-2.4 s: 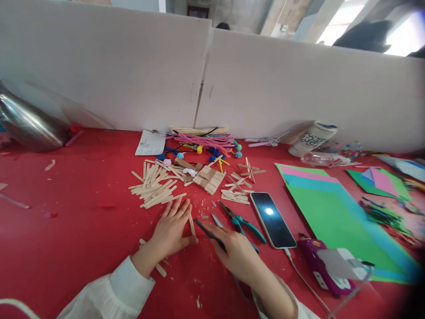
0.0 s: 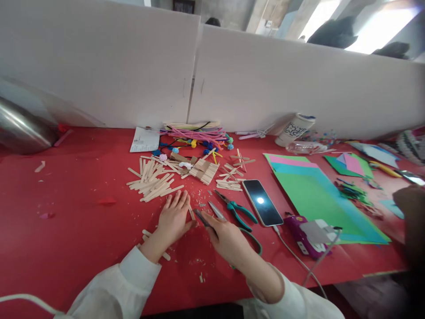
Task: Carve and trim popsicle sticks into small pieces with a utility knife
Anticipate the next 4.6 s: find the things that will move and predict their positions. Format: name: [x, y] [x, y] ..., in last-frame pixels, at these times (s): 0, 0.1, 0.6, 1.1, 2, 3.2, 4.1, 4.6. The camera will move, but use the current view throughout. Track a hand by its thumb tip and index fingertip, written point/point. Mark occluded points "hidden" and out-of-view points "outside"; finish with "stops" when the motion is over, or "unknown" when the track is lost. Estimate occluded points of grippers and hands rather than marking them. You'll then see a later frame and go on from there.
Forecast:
green utility knife: [210, 228] [209, 228] [206, 226] [201, 221] [208, 226] [211, 224] [216, 213] [210, 231]
left hand: [194, 217]/[189, 196] [195, 217]/[189, 197] [195, 217]/[189, 197] [194, 217]/[189, 197] [195, 216]/[189, 196] [195, 217]/[190, 196] [195, 217]/[188, 195] [189, 207]/[189, 210]
right hand: [211, 228]/[201, 212] [211, 228]/[201, 213] [210, 229]/[200, 213] [211, 233]/[199, 213] [209, 228]/[199, 212] [207, 224]/[197, 212] [211, 214]/[208, 201] [209, 234]/[202, 216]

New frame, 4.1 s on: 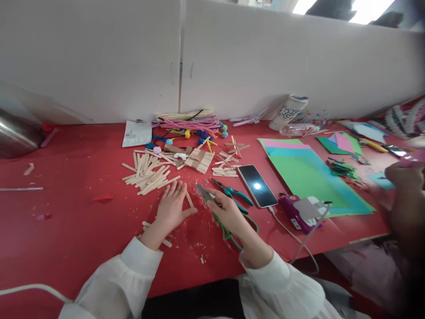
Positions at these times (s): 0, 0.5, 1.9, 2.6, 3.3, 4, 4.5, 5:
green utility knife: [212, 199] [208, 217] [211, 214] [201, 208] [203, 208] [210, 214] [205, 210] [204, 207]
left hand: [193, 206]/[185, 185] [186, 197]/[186, 200] [187, 223]/[194, 205] unknown
right hand: [208, 201]/[205, 189] [207, 220]/[200, 204] [211, 217]/[204, 200] [210, 217]/[200, 201] [211, 215]/[199, 200] [211, 215]/[201, 201] [211, 216]/[200, 200] [211, 211]/[198, 202]

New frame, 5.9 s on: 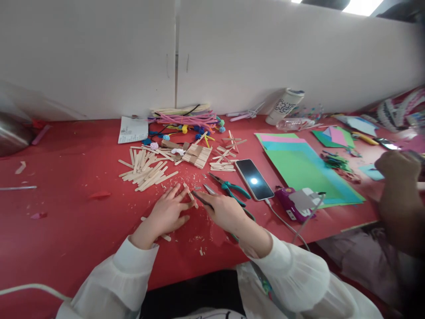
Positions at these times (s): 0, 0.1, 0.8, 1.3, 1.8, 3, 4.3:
green utility knife: [207, 204] [207, 204] [201, 204] [213, 205] [219, 203] [210, 210] [202, 202]
left hand: [186, 217]/[195, 205] [186, 217]/[195, 205] [186, 217]/[194, 205] [185, 214]/[195, 205] [195, 209]/[192, 191] [188, 199]/[188, 204] [186, 199]/[187, 204]
right hand: [207, 204]/[196, 192] [207, 204]/[196, 192] [207, 208]/[196, 194] [210, 207]/[200, 195] [217, 207]/[209, 192] [212, 212]/[200, 197] [208, 207]/[201, 212]

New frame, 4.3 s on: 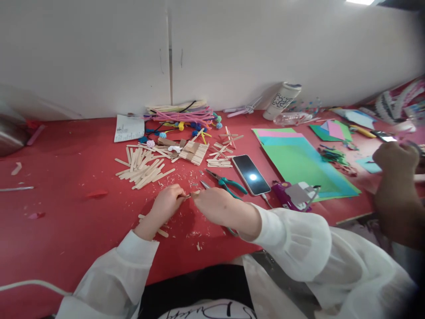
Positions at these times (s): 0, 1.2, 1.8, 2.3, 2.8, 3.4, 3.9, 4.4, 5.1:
green utility knife: [198, 198] hidden [219, 203] [212, 206] [209, 207] [200, 203] [209, 204] [207, 203] [207, 207]
wooden popsicle stick: [190, 195] [187, 196] [190, 196] [192, 203] stops
left hand: [182, 196]/[184, 201] [183, 197]/[184, 202] [183, 197]/[185, 201] [185, 197]/[185, 201] [195, 206]/[191, 195] [193, 203]/[190, 198] [193, 203]/[191, 199] [193, 201]/[189, 199] [187, 198]/[186, 203]

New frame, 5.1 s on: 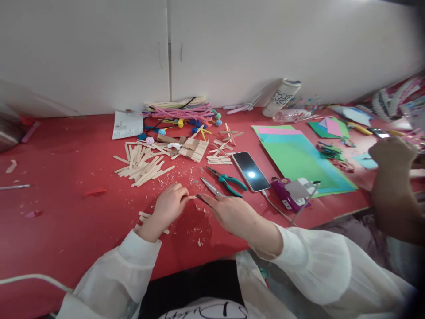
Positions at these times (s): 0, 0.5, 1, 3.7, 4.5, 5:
green utility knife: [208, 204] [205, 202] [198, 198] [206, 205] [206, 205] [201, 204]
left hand: [187, 195]/[186, 200] [187, 196]/[187, 201] [189, 195]/[186, 202] [184, 188]/[185, 187] [184, 189]/[185, 188] [184, 196]/[185, 197]
right hand: [216, 208]/[200, 193] [219, 208]/[200, 193] [211, 204]/[204, 209] unknown

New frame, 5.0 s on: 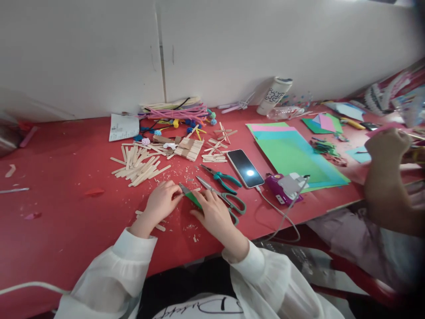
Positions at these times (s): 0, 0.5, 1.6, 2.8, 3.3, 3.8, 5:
green utility knife: [196, 201] [206, 203] [202, 201] [208, 200] [209, 198] hidden [201, 196]
left hand: [180, 194]/[181, 196] [181, 194]/[184, 197] [181, 194]/[185, 197] [180, 194]/[185, 199] [192, 199]/[187, 196] [195, 202]/[190, 188] [195, 203]/[190, 186]
right hand: [194, 208]/[192, 192] [209, 206]/[198, 193] [211, 203]/[196, 193] [210, 200]/[196, 196] [212, 200]/[199, 191] unknown

